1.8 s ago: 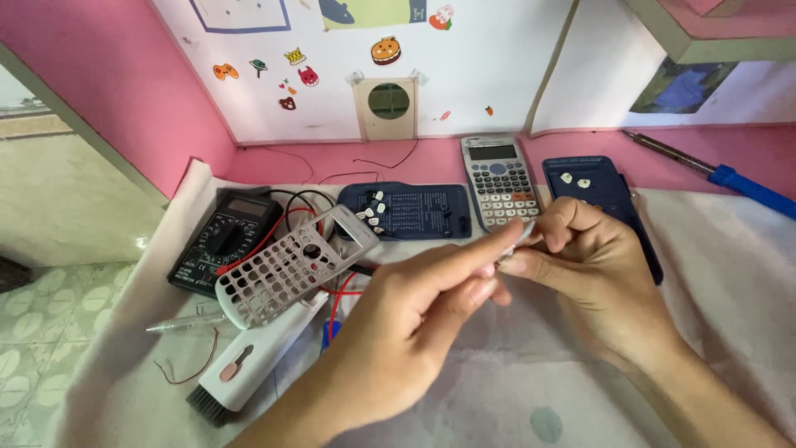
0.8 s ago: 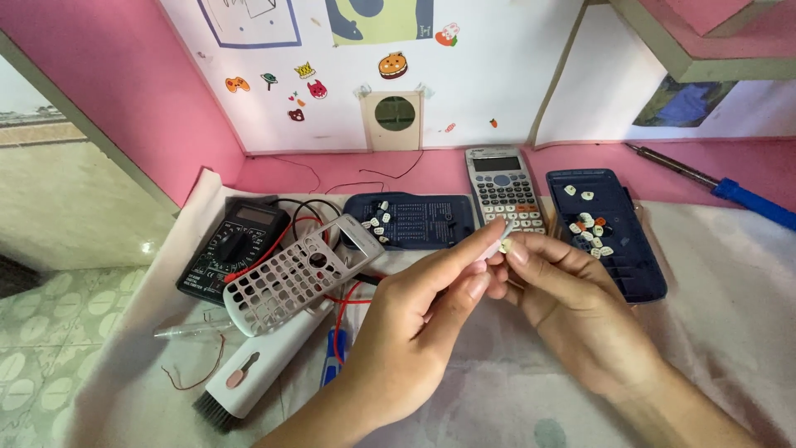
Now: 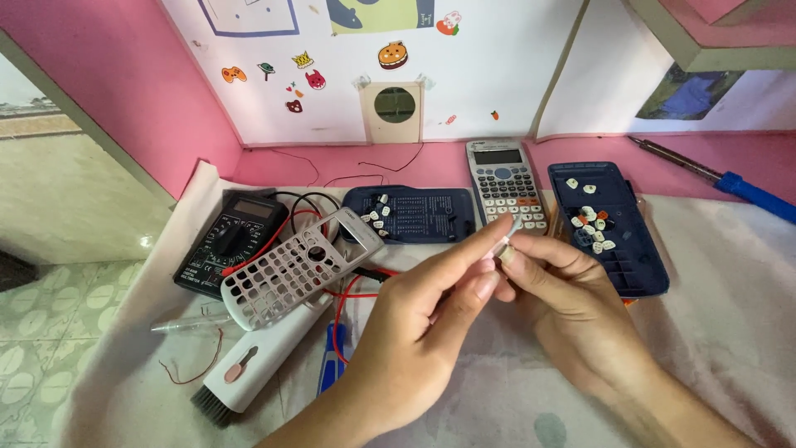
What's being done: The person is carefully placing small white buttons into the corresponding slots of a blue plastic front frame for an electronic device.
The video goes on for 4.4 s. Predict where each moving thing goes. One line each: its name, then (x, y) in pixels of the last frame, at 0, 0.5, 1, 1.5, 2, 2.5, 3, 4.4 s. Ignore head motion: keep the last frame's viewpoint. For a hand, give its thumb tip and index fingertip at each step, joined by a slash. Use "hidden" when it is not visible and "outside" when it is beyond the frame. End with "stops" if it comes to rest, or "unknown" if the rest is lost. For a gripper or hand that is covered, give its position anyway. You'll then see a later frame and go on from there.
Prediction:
right hand: (513, 263)/(499, 239) (514, 263)/(505, 238) (514, 264)/(513, 235) (517, 262)/(506, 239) (518, 260)/(510, 228) (515, 255)/(497, 249) (515, 256)/(486, 256) (519, 259)/(511, 255)

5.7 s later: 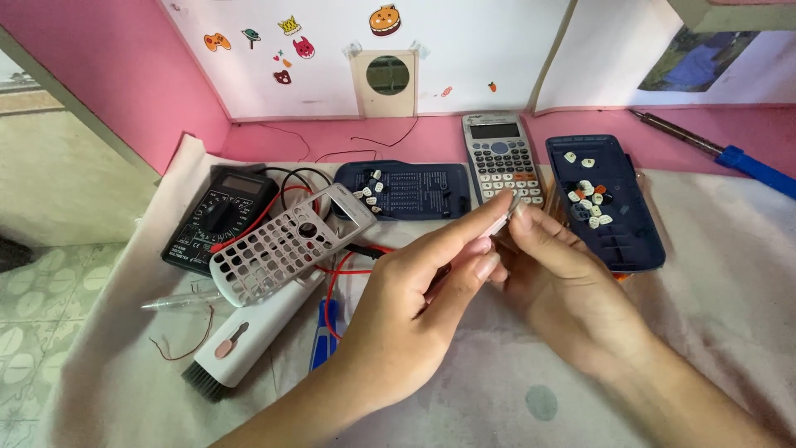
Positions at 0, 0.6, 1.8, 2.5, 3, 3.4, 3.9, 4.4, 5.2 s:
pink craft knife: (484, 235) (348, 166) (375, 205) (372, 222) (361, 211) (371, 191) (414, 225) (432, 223) (452, 251)
small black calculator button: hidden hidden hidden hidden hidden hidden (469, 242) (499, 225) (509, 216)
silver calculator faceplate with empty key holes: (290, 245) (290, 245) (258, 266) (272, 256) stops
left hand: (488, 263)/(506, 200) (375, 167)/(375, 168) (353, 220)/(372, 193) (353, 233)/(368, 225) (376, 221)/(367, 213) (399, 194)/(378, 199) (465, 238)/(464, 219) (445, 201)/(479, 203) (460, 229)/(500, 233)
right hand: (513, 215)/(504, 223) (592, 156)/(600, 157) (587, 189)/(580, 171) (548, 199)/(539, 188) (535, 206)/(532, 196) (511, 216)/(501, 208) (473, 254)/(469, 232) (496, 241)/(501, 223) (523, 222)/(488, 229)

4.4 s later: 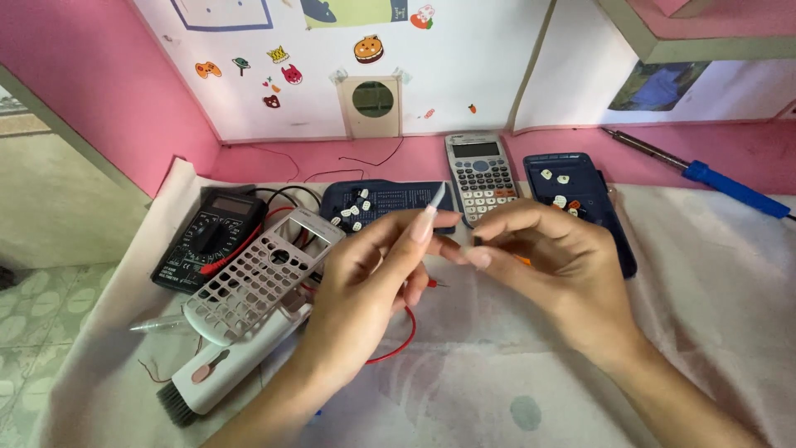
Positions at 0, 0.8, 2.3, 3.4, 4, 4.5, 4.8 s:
pink craft knife: (414, 243) (433, 269) (455, 257) (461, 252) stops
left hand: (424, 223)/(458, 223) (439, 249)/(477, 250) (459, 268)/(479, 234) (458, 266)/(475, 224) stops
right hand: (476, 257)/(480, 240) (497, 240)/(466, 247) (488, 250)/(476, 240) (486, 247)/(477, 249) (481, 247)/(474, 254) (480, 246)/(471, 250) (478, 253)/(471, 254)

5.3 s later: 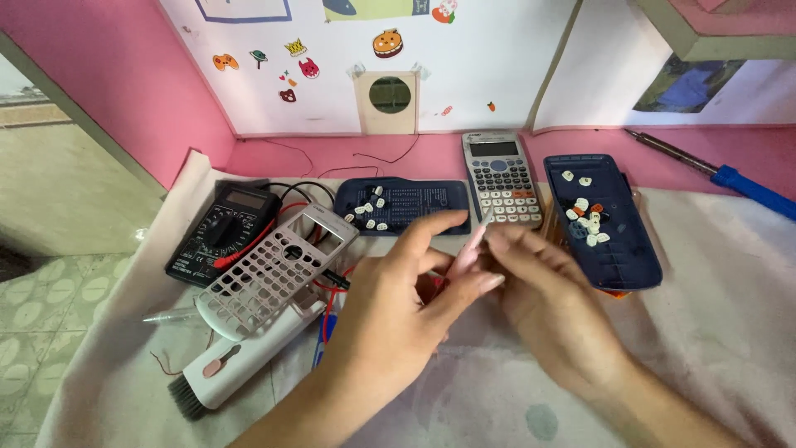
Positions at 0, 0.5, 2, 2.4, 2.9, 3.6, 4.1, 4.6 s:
pink craft knife: (461, 264) (452, 286) (472, 298) (476, 295) (473, 300) (682, 170) (700, 161) (576, 209)
left hand: (497, 280)/(470, 220) (518, 300)/(449, 250) (213, 235)/(235, 227) (231, 214)/(203, 233) (233, 219)/(193, 209) (236, 235)/(223, 233) (233, 230)/(223, 233) (230, 225)/(221, 240)
right hand: (495, 240)/(476, 255) (471, 251)/(466, 287) (477, 248)/(490, 278) (477, 246)/(491, 270) (476, 251)/(490, 274) (734, 122)/(686, 169) (734, 119)/(736, 130) (608, 159)/(612, 179)

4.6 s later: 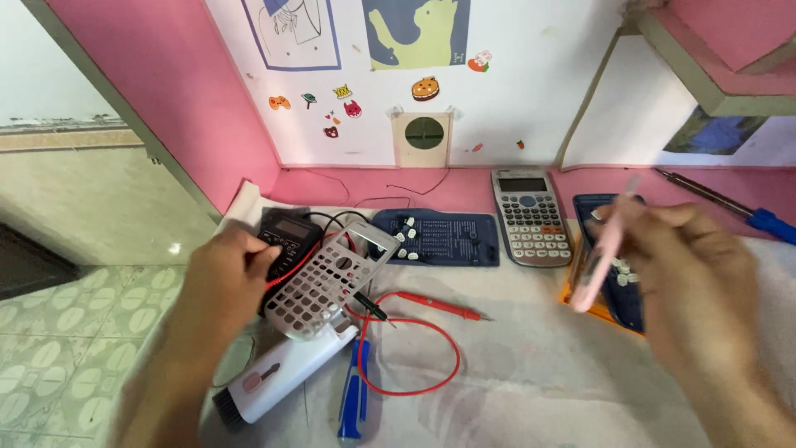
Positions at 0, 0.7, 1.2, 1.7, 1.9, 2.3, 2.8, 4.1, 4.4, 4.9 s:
pink craft knife: (603, 251) (470, 265) (486, 270) (513, 295) (517, 297) (517, 296) (511, 290) (502, 284) (512, 292) (516, 293)
small black calculator button: hidden hidden (541, 257) (540, 273) (544, 273) (545, 269) (542, 269) (545, 258) (541, 264) (537, 269)
left hand: (273, 250)/(264, 263) (489, 285)/(486, 250) (490, 281)/(515, 262) (515, 318)/(527, 255) (516, 318)/(528, 255) (516, 318)/(529, 253) (508, 308)/(527, 253) (512, 303)/(520, 237) (519, 316)/(534, 247) (519, 314)/(535, 250)
right hand: (634, 205)/(638, 225) (557, 265)/(557, 266) (551, 274)/(539, 244) (546, 285)/(546, 262) (547, 284)/(547, 263) (546, 279)/(537, 270) (547, 278)/(538, 263) (554, 272)/(547, 246) (545, 275)/(543, 250) (542, 280)/(540, 259)

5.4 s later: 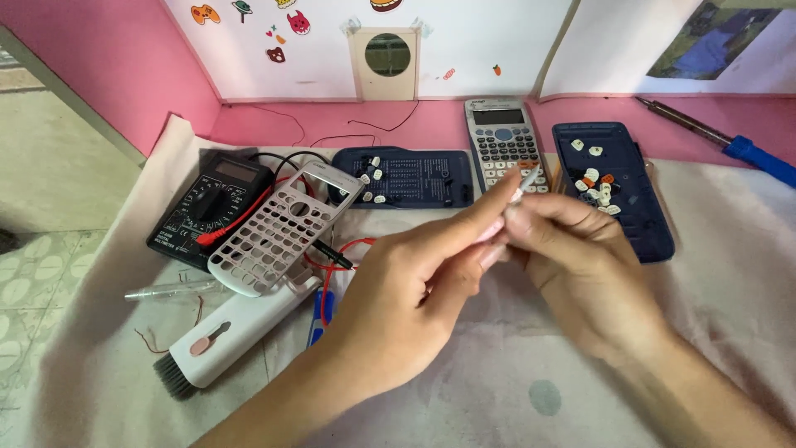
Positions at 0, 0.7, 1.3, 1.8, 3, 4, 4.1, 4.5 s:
pink craft knife: (490, 229) (312, 133) (278, 152) (266, 144) (498, 248) (498, 256) (494, 254) (490, 256)
silver calculator faceplate with empty key holes: (286, 229) (286, 229) (262, 222) (240, 233) (252, 226) stops
left hand: (487, 257)/(512, 176) (328, 131)/(333, 133) (336, 210)/(271, 166) (324, 166)/(254, 159) (511, 279)/(523, 190) (518, 280)/(524, 198) (514, 274)/(519, 196) (510, 272)/(518, 205)
right hand: (518, 221)/(510, 205) (620, 137)/(615, 127) (526, 176)/(517, 159) (390, 173)/(363, 173) (541, 228)/(528, 218) (532, 242)/(531, 211) (527, 244)/(528, 214) (525, 243)/(530, 212)

